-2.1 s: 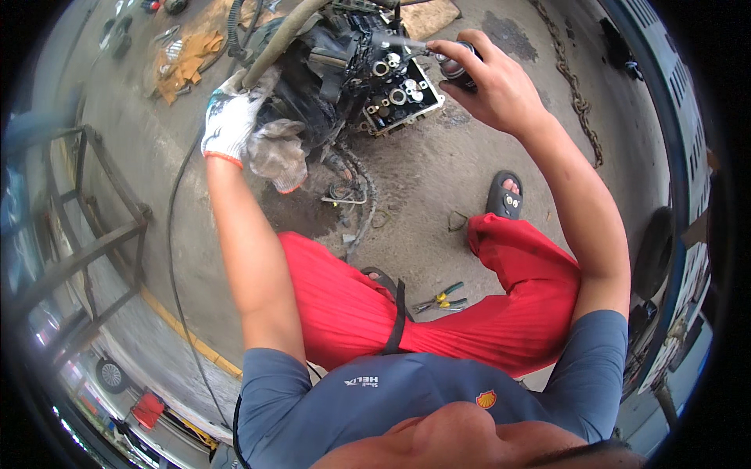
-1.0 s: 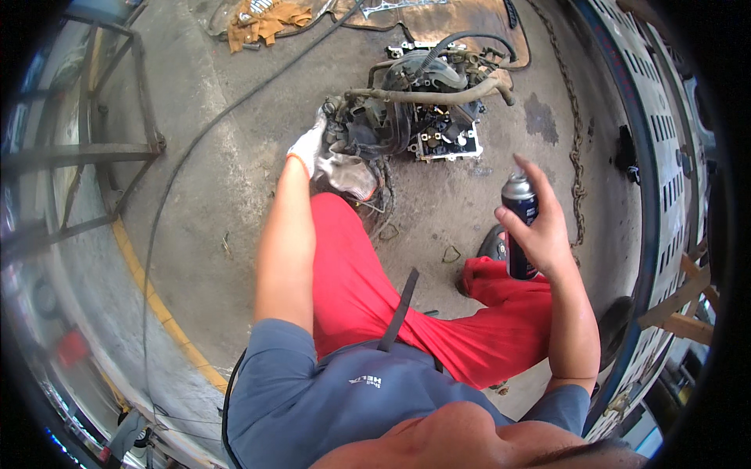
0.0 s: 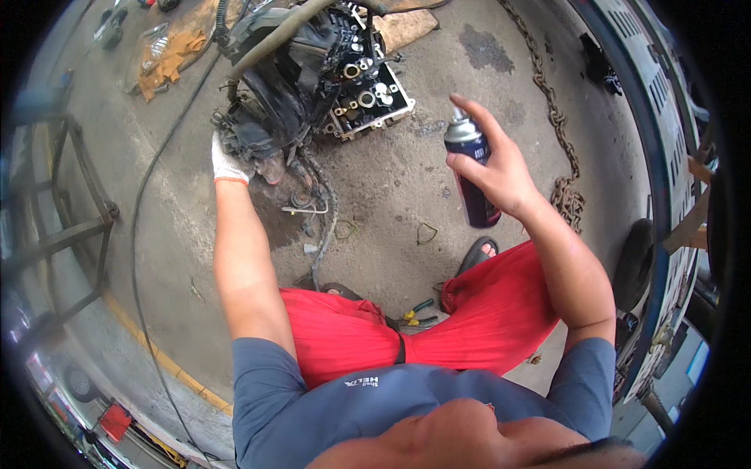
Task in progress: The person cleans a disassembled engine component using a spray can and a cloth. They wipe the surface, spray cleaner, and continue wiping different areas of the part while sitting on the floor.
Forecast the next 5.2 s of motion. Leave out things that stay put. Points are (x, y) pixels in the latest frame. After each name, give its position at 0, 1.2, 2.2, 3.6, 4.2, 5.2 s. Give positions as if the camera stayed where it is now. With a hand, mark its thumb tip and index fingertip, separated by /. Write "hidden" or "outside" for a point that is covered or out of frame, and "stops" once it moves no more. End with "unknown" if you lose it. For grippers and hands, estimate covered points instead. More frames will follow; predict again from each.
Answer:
dark blue spray can: (472, 170) (479, 105) (491, 90) (494, 92) (472, 94) (450, 91)
black intake manifold with hoses: (276, 88) (265, 64) (261, 66) (266, 60) (268, 63) (251, 78)
dirty white work glove used as a cloth: (270, 168) (249, 142) (245, 139) (240, 136) (241, 136) (245, 149)
left hand: (222, 124)/(243, 110) (191, 71)/(221, 69) (191, 75)/(218, 75) (189, 75)/(214, 72) (193, 70)/(219, 69) (191, 87)/(218, 87)
right hand: (455, 160)/(459, 101) (452, 83)/(468, 42) (451, 86)/(468, 47) (456, 82)/(473, 43) (440, 93)/(451, 55) (421, 103)/(436, 67)

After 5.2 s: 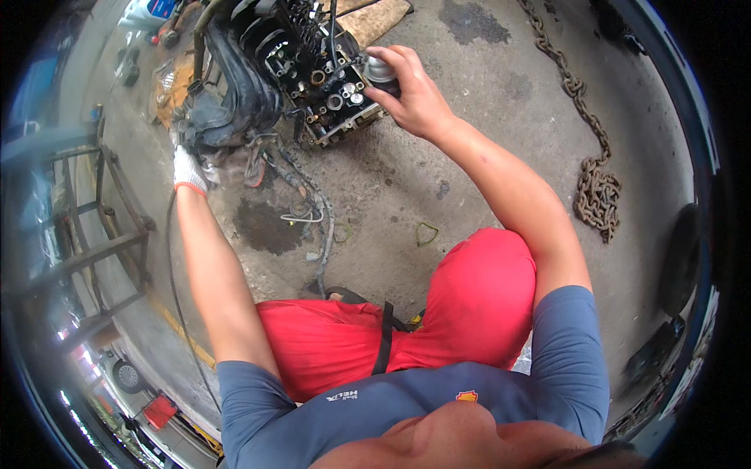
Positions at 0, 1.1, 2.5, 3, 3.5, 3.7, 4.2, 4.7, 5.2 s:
dark blue spray can: (383, 75) (474, 124) stops
black intake manifold with hoses: (232, 103) (246, 97) (480, 26) (482, 32) (427, 17) (478, 6) (465, 22) (448, 67) (432, 50)
dirty white work glove used as a cloth: (238, 166) (243, 164) hidden hidden hidden (413, 68) (395, 83) (349, 151) (362, 130)
right hand: (371, 95)/(372, 54) (413, 59)/(424, 31) (479, 67)/(473, 59) (484, 99)/(479, 92) (489, 104)/(480, 96) (497, 111)/(488, 103) (500, 127)/(490, 121) (494, 171)/(487, 165) (542, 50)/(514, 22)

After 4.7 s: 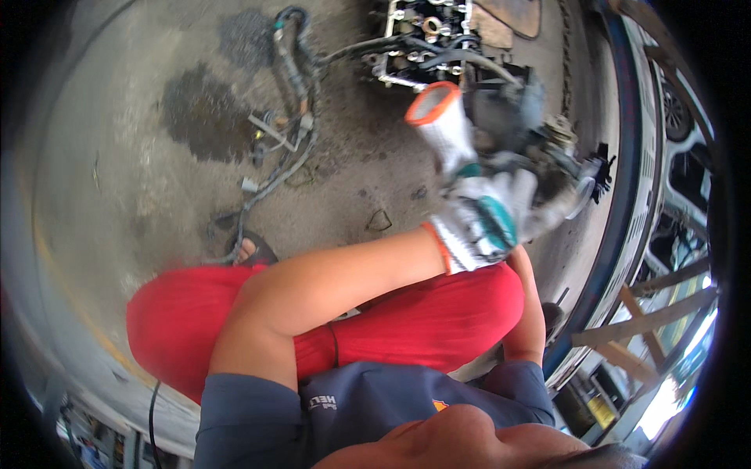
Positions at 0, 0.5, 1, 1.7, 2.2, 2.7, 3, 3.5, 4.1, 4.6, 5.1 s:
black intake manifold with hoses: (516, 123) (532, 112) (564, 87) (492, 91) stops
dirty white work glove used as a cloth: (446, 131) (480, 132) (518, 57) (488, 83) (361, 279) outside hidden hidden hidden hidden hidden
left hand: (530, 217)/(572, 189) (550, 201)/(588, 173) (591, 126)/(605, 110) (508, 56)/(519, 15) (376, 290)/(363, 263) outside/(437, 444) unknown
right hand: (483, 214)/(476, 204) (609, 213)/(598, 169) (610, 136)/(608, 120) (535, 234)/(546, 199) (505, 350)/(502, 337) unknown

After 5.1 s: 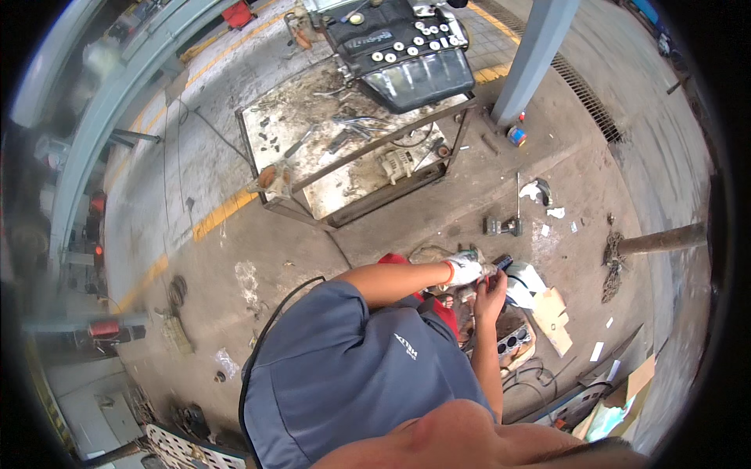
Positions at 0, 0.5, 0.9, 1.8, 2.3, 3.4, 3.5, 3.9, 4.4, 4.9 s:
dirty white work glove used as a cloth: (487, 273) (532, 233) hidden hidden hidden hidden hidden hidden hidden hidden
black plastic engine cover: (543, 190) (543, 190) (543, 190) (543, 190) (544, 183) (436, 238) (435, 273) (500, 322) hidden hidden
left hand: (486, 269)/(477, 274) (538, 245)/(528, 249) (586, 211)/(574, 220) (528, 234)/(522, 241) (530, 226)/(526, 233) (438, 236)/(445, 239) (433, 268)/(442, 269) (490, 311)/(495, 305) (462, 309)/(468, 302) (450, 323)/(454, 313)
right hand: (483, 281)/(493, 271) (527, 247)/(525, 247) (577, 190)/(565, 186) (541, 208)/(548, 209) (547, 195)/(542, 199) (516, 125)/(512, 134) (499, 127)/(499, 139) (462, 181)/(444, 189) (436, 254)/(445, 260) (383, 295)/(387, 306)

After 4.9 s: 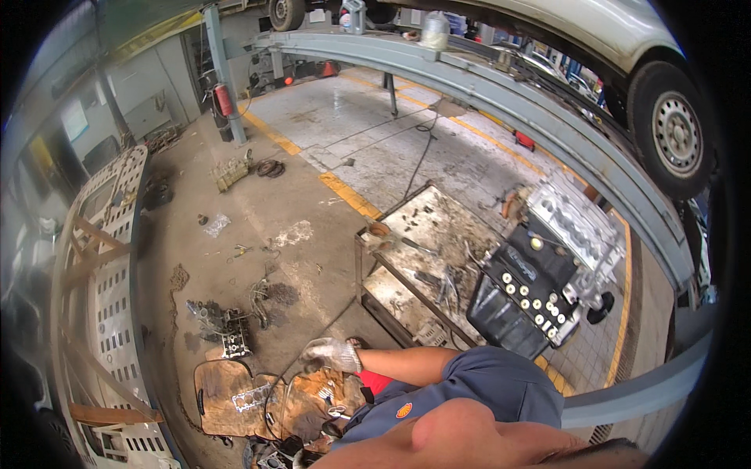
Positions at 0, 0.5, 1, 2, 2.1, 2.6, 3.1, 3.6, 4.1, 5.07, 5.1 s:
black plastic engine cover: hidden hidden (369, 449) (339, 449) (324, 445) (272, 466) outside outside (210, 467) (210, 459) (210, 459)
left hand: (296, 418)/(307, 421) (288, 431)/(300, 427) (345, 459)/(351, 456) (314, 465)/(319, 461) (300, 461)/(305, 457) (251, 466)/(254, 463) outside outside outside/(204, 466) (204, 460)/(205, 459) (204, 460)/(205, 459)
right hand: (307, 350)/(299, 355) (282, 297)/(281, 306) (321, 289)/(328, 291) (188, 385)/(194, 381) (173, 394)/(181, 388) (161, 367)/(166, 365) (161, 387)/(166, 385) (170, 466)/(174, 467) outside stops

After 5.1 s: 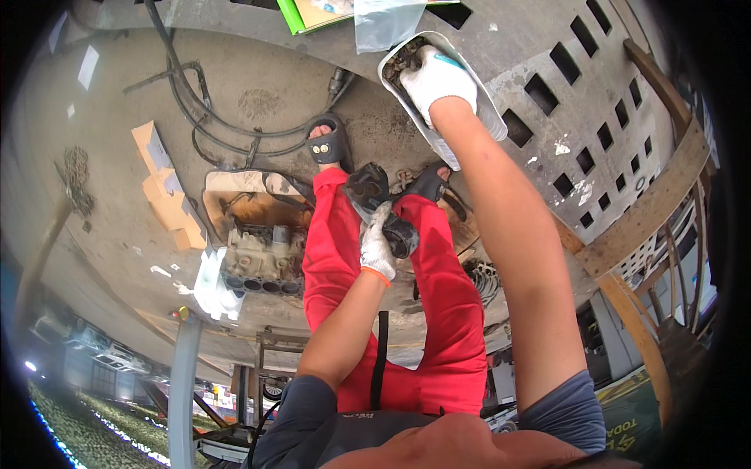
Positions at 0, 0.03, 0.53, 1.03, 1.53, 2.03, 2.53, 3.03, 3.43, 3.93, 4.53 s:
black plastic engine cover: (378, 205) (378, 205) (379, 204) (379, 204) (376, 204) (383, 204) (386, 204) (387, 201) (384, 198) (380, 196) (269, 300)
small metal bolts: hidden hidden hidden hidden (435, 70) (456, 102) hidden hidden hidden hidden outside
left hand: (384, 210)/(385, 207) (384, 210)/(385, 207) (385, 209)/(385, 205) (383, 206)/(385, 204) (382, 206)/(384, 203) (387, 207)/(389, 202) (390, 206)/(392, 202) (392, 202)/(391, 202) (390, 200)/(390, 198) (383, 197)/(384, 197) (272, 313)/(282, 310)
right hand: (406, 71)/(420, 58) (407, 71)/(421, 59) (419, 76)/(427, 46) (410, 60)/(420, 52) (436, 71)/(437, 61) (486, 97)/(470, 100) (407, 90)/(398, 82) (392, 77)/(401, 71) (405, 75)/(410, 76) (399, 68)/(408, 69) unknown

